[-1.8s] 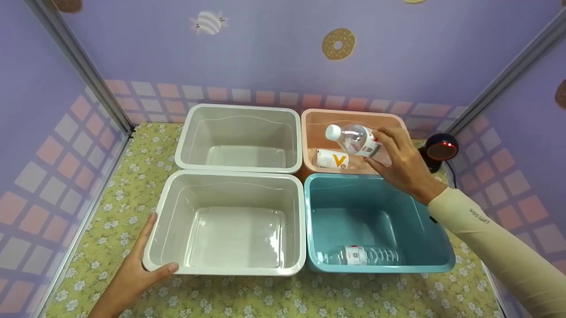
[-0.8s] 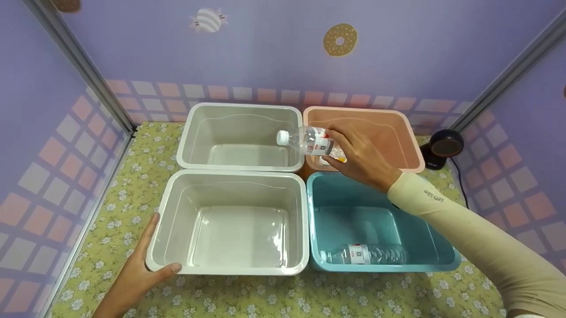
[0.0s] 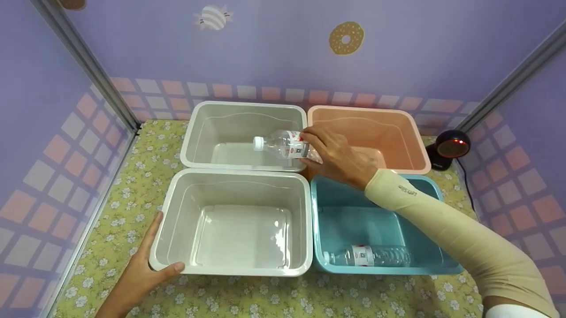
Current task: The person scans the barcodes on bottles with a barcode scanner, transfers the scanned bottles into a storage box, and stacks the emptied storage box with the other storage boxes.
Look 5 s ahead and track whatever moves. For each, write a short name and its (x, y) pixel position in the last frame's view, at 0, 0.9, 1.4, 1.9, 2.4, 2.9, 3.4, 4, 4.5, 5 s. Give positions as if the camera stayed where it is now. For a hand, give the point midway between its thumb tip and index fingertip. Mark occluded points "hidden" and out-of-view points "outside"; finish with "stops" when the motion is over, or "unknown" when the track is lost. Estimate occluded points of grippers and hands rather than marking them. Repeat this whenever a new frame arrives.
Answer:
clear water bottle with red and white label: (294, 145) (277, 144) (270, 147) (262, 150) (258, 151) (252, 151) (252, 151) (254, 158) stops
right hand: (296, 145) (276, 143) (269, 145) (261, 148) (256, 149) (251, 149) (251, 150) (263, 149) (280, 154) (300, 162)

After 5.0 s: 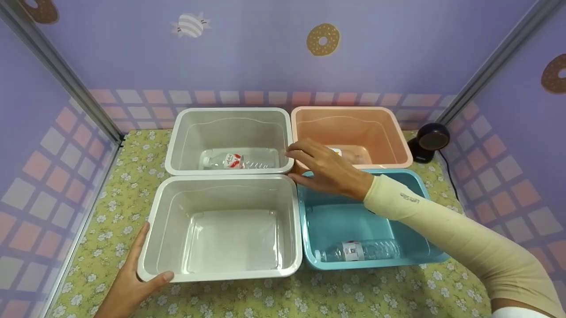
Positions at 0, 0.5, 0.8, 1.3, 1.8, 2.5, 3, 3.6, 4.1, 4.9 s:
clear water bottle with red and white label: (357, 251) (357, 251) (357, 251) (357, 251) (357, 251) (357, 251) (357, 251) (357, 250) (354, 247) (355, 221)
right hand: (284, 163) (304, 175) (314, 185) (326, 205) (333, 227) (339, 241) (344, 244) (345, 249) (344, 248) (345, 222)

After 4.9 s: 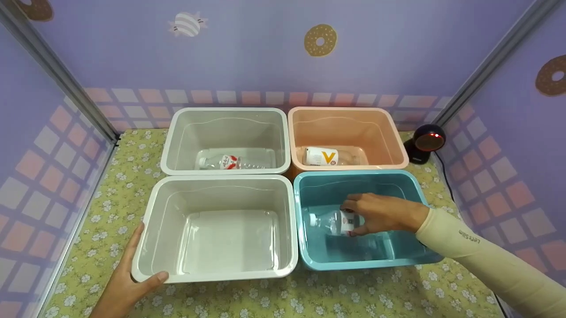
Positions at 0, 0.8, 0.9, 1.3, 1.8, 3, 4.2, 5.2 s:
clear water bottle with red and white label: (351, 222) (362, 193) (364, 189) (379, 172) (396, 157) (421, 150) (439, 163) (438, 169)
right hand: (341, 223) (354, 193) (358, 189) (373, 171) (391, 158) (417, 151) (435, 163) (434, 169)

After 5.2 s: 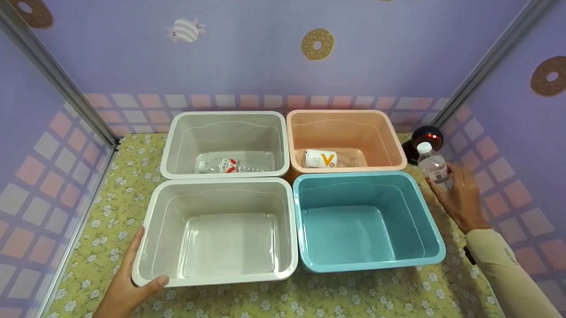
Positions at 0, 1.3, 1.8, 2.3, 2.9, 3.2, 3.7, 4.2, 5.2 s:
clear water bottle with red and white label: (436, 170) (436, 167) (436, 164) (438, 163) (439, 157) (435, 152) (426, 149) (413, 144) (383, 144)
right hand: (432, 170) (433, 168) (433, 163) (435, 163) (435, 155) (432, 151) (423, 148) (410, 142) (381, 142)

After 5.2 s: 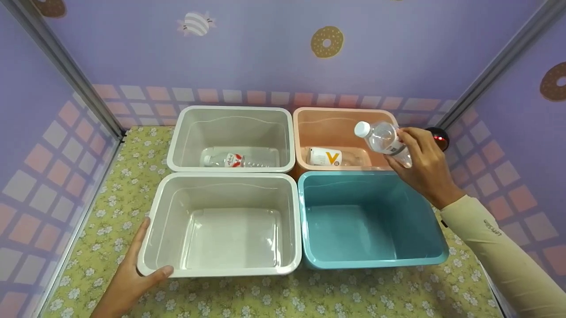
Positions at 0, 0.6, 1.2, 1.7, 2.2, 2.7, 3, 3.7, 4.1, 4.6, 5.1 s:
clear water bottle with red and white label: (389, 144) (371, 141) (348, 139) (329, 140) (313, 140) (297, 140) (290, 140) (273, 141) (264, 142) (251, 148) (243, 151)
right hand: (388, 141) (370, 141) (350, 139) (329, 139) (312, 139) (294, 139) (289, 138) (271, 140) (259, 141) (248, 145) (239, 149)

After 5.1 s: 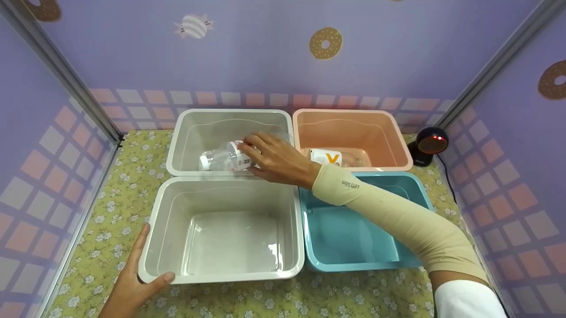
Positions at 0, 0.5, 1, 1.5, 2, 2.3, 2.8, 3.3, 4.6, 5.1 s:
left hand: (158, 242) (158, 242) (157, 241) (157, 242) (157, 241) (158, 240) (161, 234) (182, 221) (246, 214) (264, 217)
right hand: (239, 152) (235, 158) (237, 156) (241, 156) (254, 151) (267, 150) (293, 147) (321, 150) (387, 174) (400, 182)

